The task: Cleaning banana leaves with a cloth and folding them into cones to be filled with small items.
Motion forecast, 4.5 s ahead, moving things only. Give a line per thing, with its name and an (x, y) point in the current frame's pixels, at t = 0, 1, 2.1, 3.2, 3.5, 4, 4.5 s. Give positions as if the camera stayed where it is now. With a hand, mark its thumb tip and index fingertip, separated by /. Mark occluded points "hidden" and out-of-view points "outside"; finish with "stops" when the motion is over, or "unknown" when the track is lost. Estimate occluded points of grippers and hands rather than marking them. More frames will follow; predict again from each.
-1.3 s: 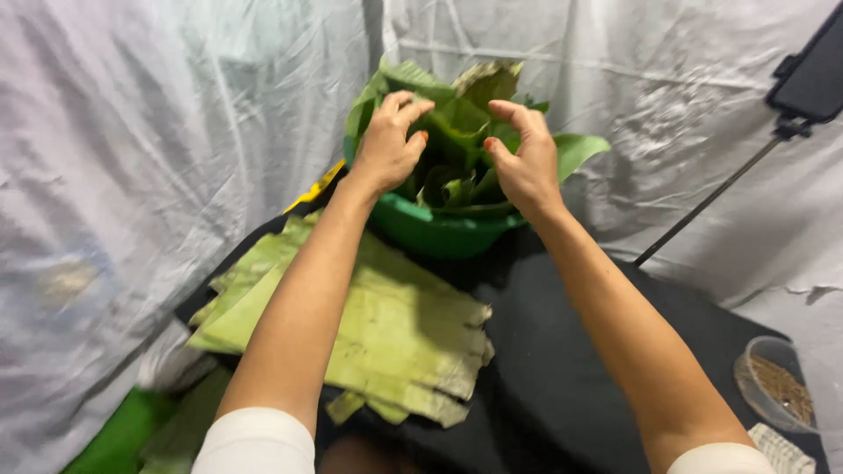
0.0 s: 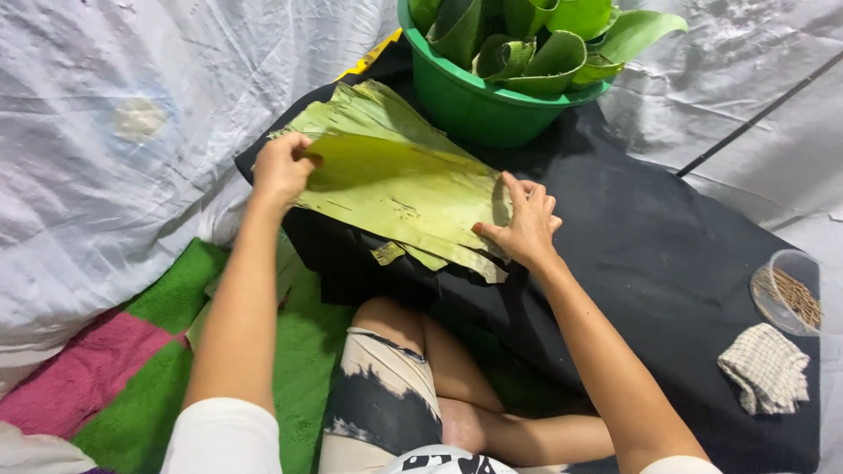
rectangular banana leaf piece with frayed end: (402, 192) (523, 198) (647, 300) (653, 301) stops
white checked cloth: (765, 367) (765, 367) (765, 367) outside (609, 265) (659, 290) (635, 264)
left hand: (315, 165)/(316, 150) (413, 154)/(419, 145) (542, 238)/(560, 240) (541, 249)/(562, 238) (544, 252)/(565, 238) stops
right hand: (475, 227)/(504, 176) (630, 243)/(637, 240) (754, 360)/(771, 350) outside (621, 285)/(610, 251) (645, 311)/(637, 284) (631, 281)/(616, 258)

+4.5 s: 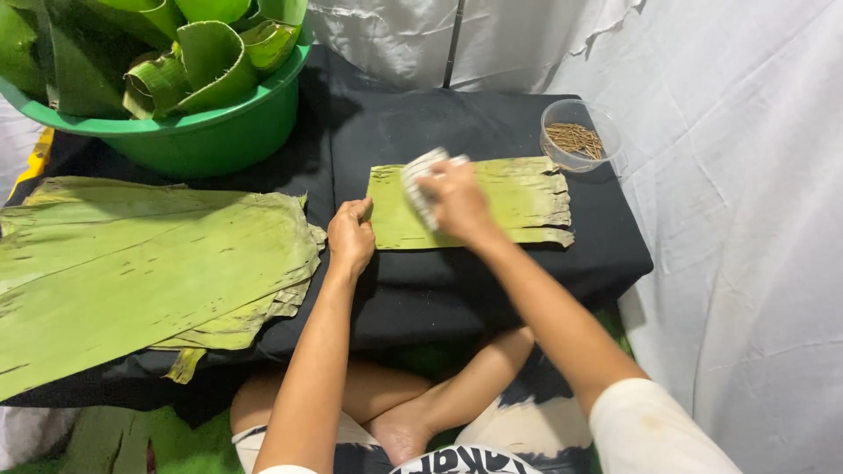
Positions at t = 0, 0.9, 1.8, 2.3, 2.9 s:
white checked cloth: (428, 184) (442, 186) (466, 181) (480, 185) (404, 212)
right hand: (441, 197)/(418, 186) (459, 202)/(432, 188) (480, 198)/(454, 175) (496, 199)/(471, 182) (404, 234)/(390, 215)

